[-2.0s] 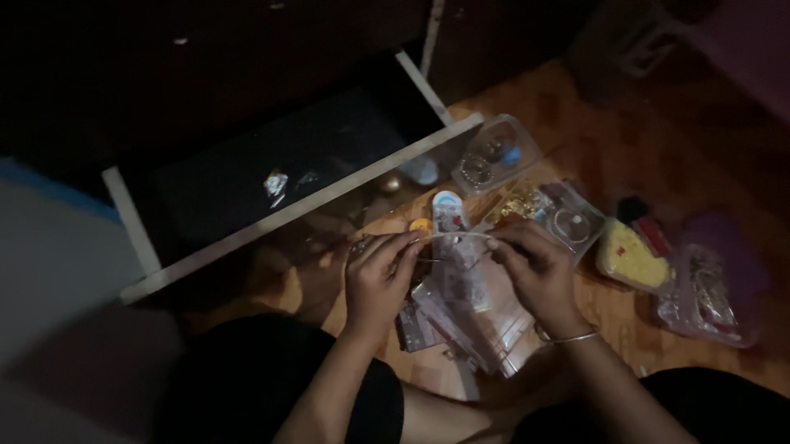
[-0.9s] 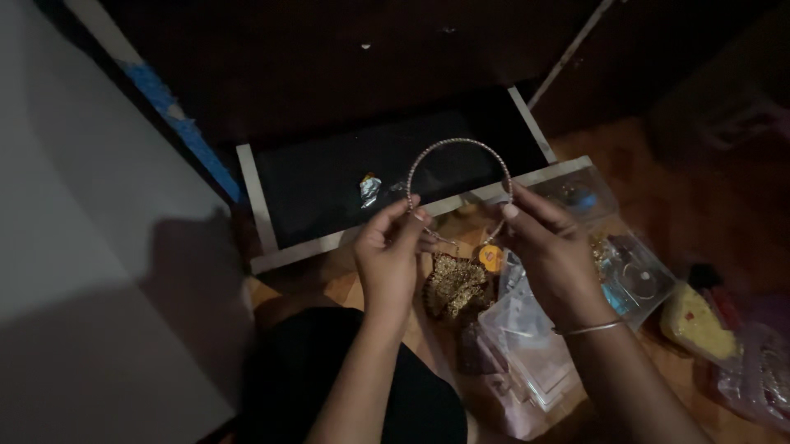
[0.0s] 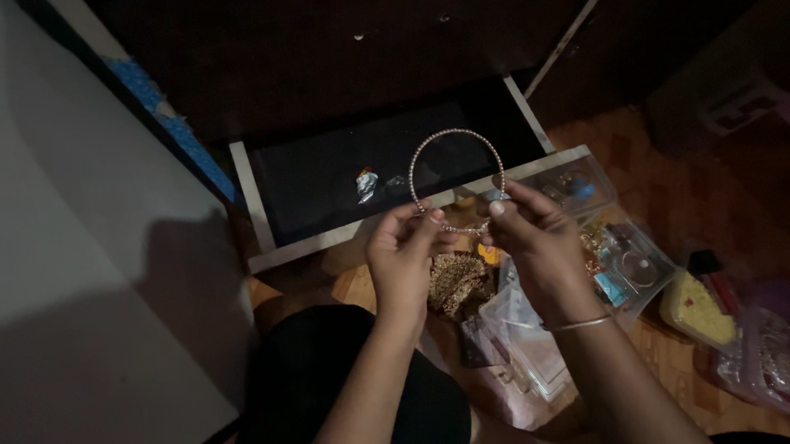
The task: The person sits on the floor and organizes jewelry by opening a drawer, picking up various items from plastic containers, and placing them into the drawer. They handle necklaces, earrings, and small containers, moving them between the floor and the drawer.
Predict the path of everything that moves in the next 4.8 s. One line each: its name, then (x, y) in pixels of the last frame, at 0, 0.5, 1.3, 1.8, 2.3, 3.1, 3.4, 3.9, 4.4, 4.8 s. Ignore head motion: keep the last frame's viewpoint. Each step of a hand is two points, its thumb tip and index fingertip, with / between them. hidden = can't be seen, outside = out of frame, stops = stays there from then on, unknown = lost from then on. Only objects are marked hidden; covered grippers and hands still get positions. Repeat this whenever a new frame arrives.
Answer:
thin metal hoop necklace: (457, 181) (459, 156) (440, 131) (439, 134) (426, 128) stops
left hand: (437, 213)/(435, 208) (411, 187)/(385, 165) (360, 161)/(349, 157) (363, 163)/(352, 164) (366, 162)/(359, 166) (535, 209)/(536, 155) (572, 259)/(576, 203) (628, 281)/(637, 235) (601, 296)/(604, 269) (586, 273)/(593, 266)
right hand: (495, 206)/(496, 185) (511, 161)/(509, 140) (469, 112)/(464, 116) (436, 168)/(438, 170) (439, 136)/(443, 114) (664, 255)/(714, 194) (676, 287)/(708, 226) (747, 335)/outside (752, 329)/(770, 292) (708, 317)/(714, 283)

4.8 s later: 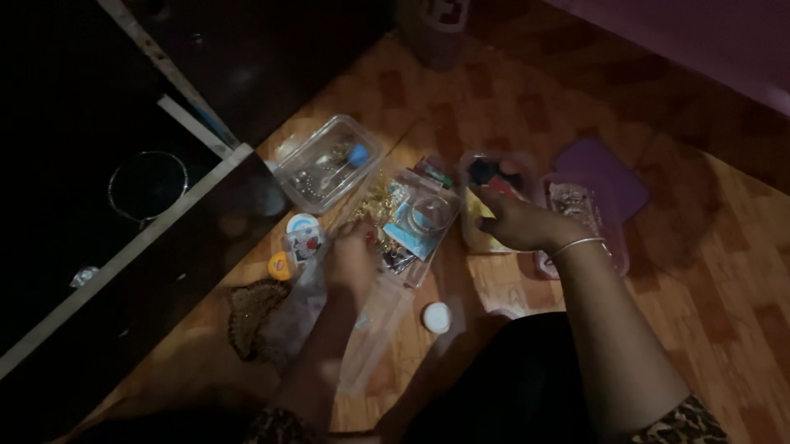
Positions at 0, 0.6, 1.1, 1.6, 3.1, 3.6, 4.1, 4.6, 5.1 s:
red and gold drawstring pouch: (370, 238) (389, 243) (393, 260) (407, 273) (396, 282) (391, 282) (400, 266) stops
left hand: (367, 244)/(371, 233) (370, 257)/(368, 243) (370, 277)/(364, 247) (381, 289)/(373, 257) (365, 284)/(372, 283) (362, 287)/(372, 288) (352, 290)/(374, 290) (372, 286)/(385, 290) (384, 294)/(394, 286)
right hand: (476, 225)/(473, 186) (422, 244)/(410, 225) (413, 251)/(403, 240) (420, 278)/(409, 265) (423, 268)/(421, 262) (410, 291)/(392, 261) (421, 255)/(417, 250) (423, 255)/(421, 256) (420, 263)/(412, 267)

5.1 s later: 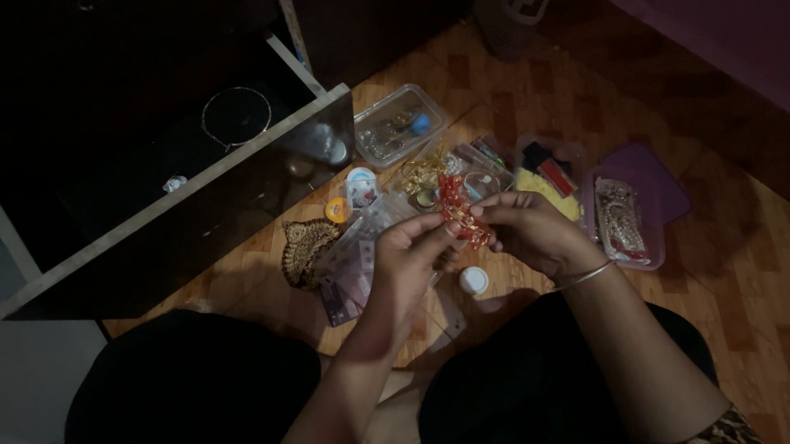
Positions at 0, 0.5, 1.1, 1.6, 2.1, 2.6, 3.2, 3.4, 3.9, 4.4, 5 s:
red and gold drawstring pouch: (462, 212) (463, 212) (456, 203) (454, 209) (443, 224) (432, 221) (443, 225) (452, 205) (450, 217) (447, 222) (442, 225)
left hand: (455, 225)/(461, 223) (458, 229)/(463, 216) (428, 205)/(423, 191) (432, 207)/(429, 197) (411, 199)/(424, 202) (413, 202)/(427, 208) (416, 205)/(425, 199) (458, 233)/(450, 224) (447, 227)/(457, 221) (442, 222)/(450, 240) (435, 222)/(447, 237)
right hand: (482, 212)/(473, 215) (477, 218)/(469, 220) (482, 192)/(481, 186) (478, 201)/(477, 189) (463, 211)/(463, 203) (461, 214)/(459, 206) (453, 215)/(439, 212) (461, 202)/(448, 212) (463, 197)/(448, 214) (457, 198)/(441, 215) (458, 206)/(439, 213)

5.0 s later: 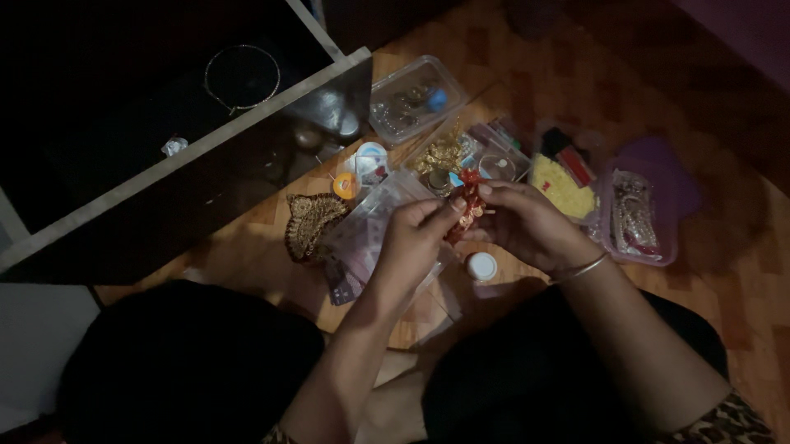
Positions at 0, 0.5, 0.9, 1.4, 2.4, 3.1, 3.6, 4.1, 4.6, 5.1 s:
red and gold drawstring pouch: (467, 206) (430, 214) (388, 216) (373, 224) (335, 135) (292, 75) hidden hidden hidden (291, 73)
left hand: (461, 202)/(471, 219) (416, 199)/(419, 203) (377, 223)/(373, 202) (358, 224)/(364, 209) (252, 168)/(251, 152) (185, 122)/(174, 117) (168, 113)/(173, 125) (167, 109)/(168, 120) (163, 107)/(166, 122) (180, 92)/(175, 94)
right hand: (486, 188)/(463, 193) (449, 186)/(438, 192) (408, 181)/(401, 196) (399, 194)/(402, 184) (365, 138)/(363, 124) (316, 55)/(306, 46) (309, 76)/(318, 79) (324, 87)/(325, 84) (319, 96)/(327, 95) (405, 82)/(396, 64)

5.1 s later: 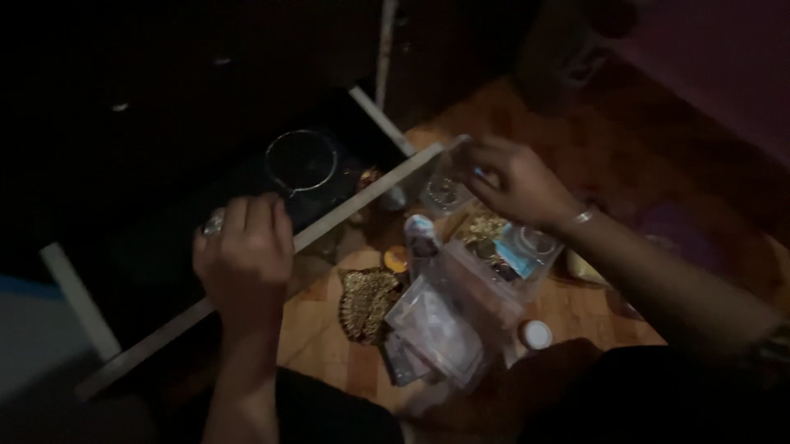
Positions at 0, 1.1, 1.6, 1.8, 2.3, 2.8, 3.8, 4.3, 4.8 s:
small round gold-lidded jar: hidden (474, 252) (457, 246) (472, 254) (506, 268) (514, 264) (464, 267) (429, 271) (420, 279)
left hand: (274, 202)/(267, 203) (488, 288)/(477, 285) (459, 258)/(466, 246) (477, 262)/(478, 243) (508, 285)/(499, 249) (508, 275)/(504, 247) (481, 262)/(451, 267) (437, 280)/(422, 270) (475, 276)/(449, 265)
right hand: (467, 182)/(456, 168) (549, 277)/(538, 255) (538, 278)/(526, 260) (536, 273)/(521, 255) (529, 262)/(507, 257) (532, 256)/(507, 250) (548, 230)/(530, 231) (510, 296)/(494, 279) (538, 257)/(528, 243)

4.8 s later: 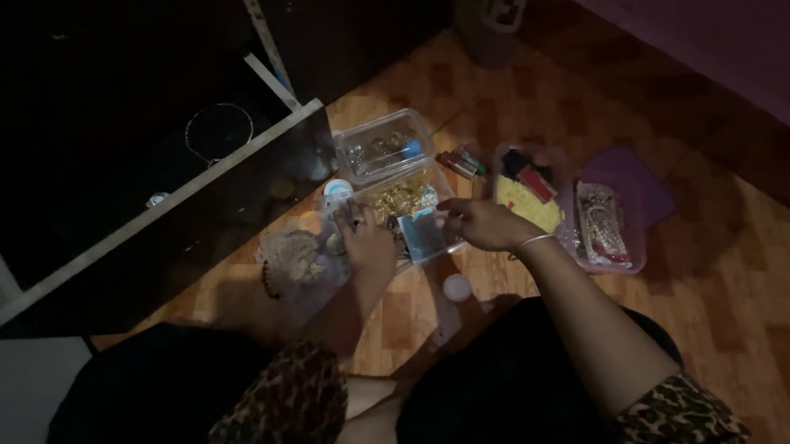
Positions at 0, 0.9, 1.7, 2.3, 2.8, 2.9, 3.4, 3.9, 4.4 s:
packet of earrings on dark card: (395, 237) (402, 238) (400, 244) (402, 244) (398, 248) (368, 236) (310, 245) (316, 247) (316, 247)
left hand: (398, 244)/(375, 234) (381, 227)/(383, 227) (378, 231)/(381, 229) (375, 236)/(379, 235) (369, 240)/(374, 233) (342, 242)/(346, 239) (291, 252)/(287, 244) (387, 250)/(385, 227) (391, 249)/(385, 224)
right hand: (443, 222)/(442, 208) (432, 225)/(428, 218) (431, 238)/(420, 215) (431, 238)/(419, 214) (430, 230)/(418, 220) (433, 223)/(421, 215) (441, 220)/(430, 215) (462, 200)/(455, 198) (450, 212)/(444, 208)

